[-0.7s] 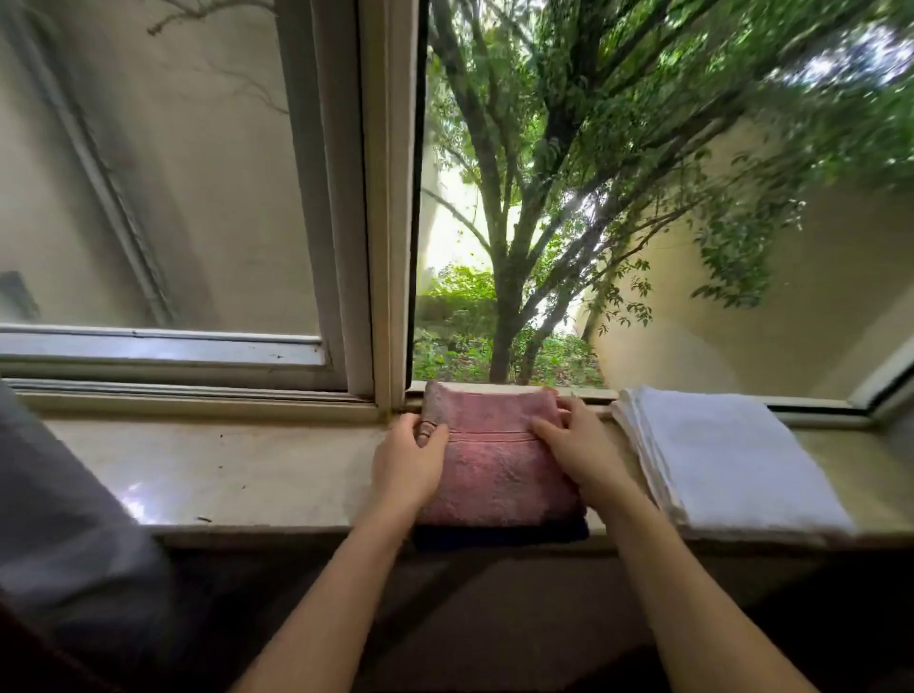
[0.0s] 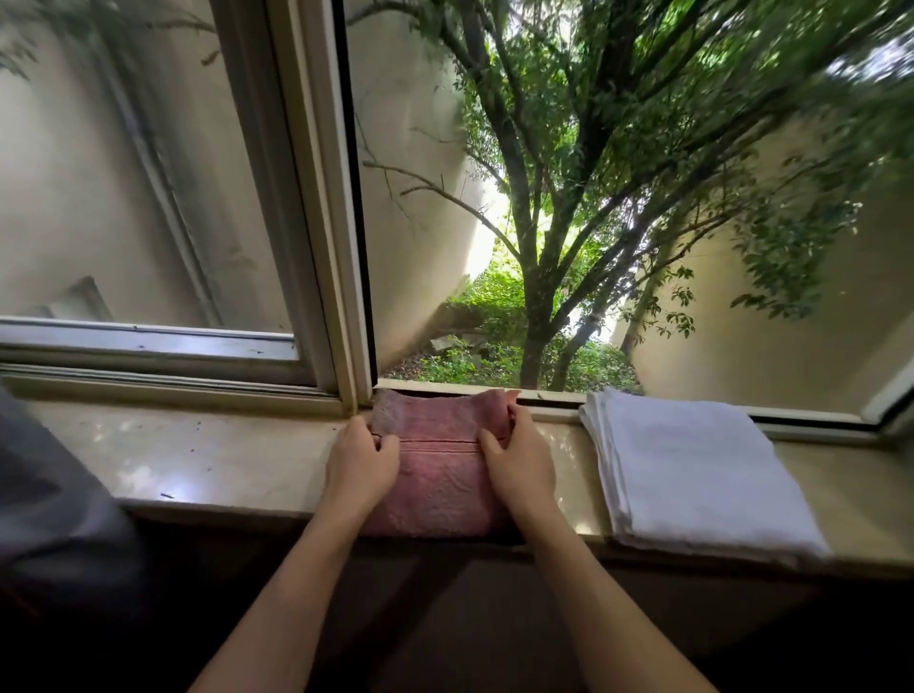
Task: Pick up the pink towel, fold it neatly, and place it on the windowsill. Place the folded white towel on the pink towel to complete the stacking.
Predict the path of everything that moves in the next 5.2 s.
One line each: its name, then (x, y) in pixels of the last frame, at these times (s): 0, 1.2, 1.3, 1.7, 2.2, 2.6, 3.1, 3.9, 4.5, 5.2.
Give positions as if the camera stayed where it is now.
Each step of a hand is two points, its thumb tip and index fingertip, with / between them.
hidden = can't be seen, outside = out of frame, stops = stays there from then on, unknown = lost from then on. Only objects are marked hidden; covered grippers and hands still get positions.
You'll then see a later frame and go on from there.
pink towel: (437, 463) (462, 467) (462, 467) (462, 467) (462, 467) (462, 467) (462, 467) hidden hidden hidden
white towel with purple emblem: (697, 473) (697, 473) (697, 473) (685, 476) (692, 479) (614, 463) (493, 403) (446, 441) (452, 448) (443, 449)
left hand: (388, 431)/(373, 426) (452, 404)/(438, 376) (546, 410)/(533, 392) (658, 470)/(613, 464) (681, 460)/(676, 424) (610, 423)/(630, 389) (386, 318)/(433, 353) (386, 400)/(379, 374) (422, 399)/(410, 369) (401, 415)/(379, 396)
right hand: (482, 429)/(499, 403) (549, 412)/(557, 385) (627, 401)/(636, 384) (743, 458)/(768, 473) (731, 477)/(738, 447) (673, 443)/(637, 408) (546, 358)/(530, 354) (497, 398)/(499, 395) (493, 410)/(503, 380) (491, 415)/(515, 391)

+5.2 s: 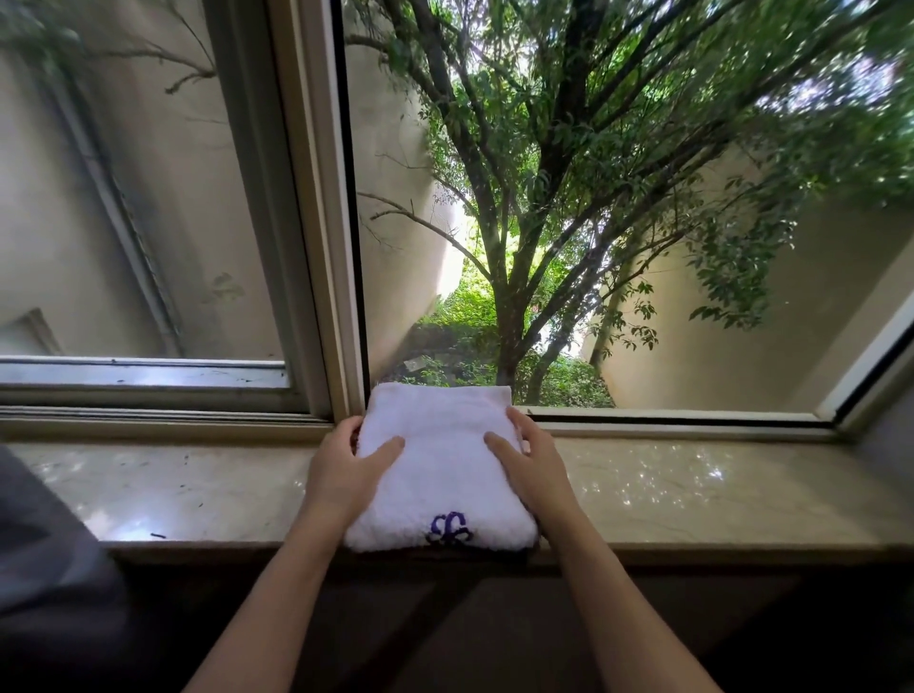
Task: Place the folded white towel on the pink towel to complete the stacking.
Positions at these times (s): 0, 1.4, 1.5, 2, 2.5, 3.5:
left hand: (400, 437)/(376, 419) (413, 426)/(402, 394) (410, 431)/(401, 400) (393, 435)/(396, 411) (389, 427)/(381, 383) (406, 429)/(409, 409)
right hand: (487, 431)/(507, 407) (483, 428)/(497, 387) (485, 436)/(501, 404) (490, 444)/(499, 403) (497, 436)/(499, 397) (548, 402)/(524, 403)

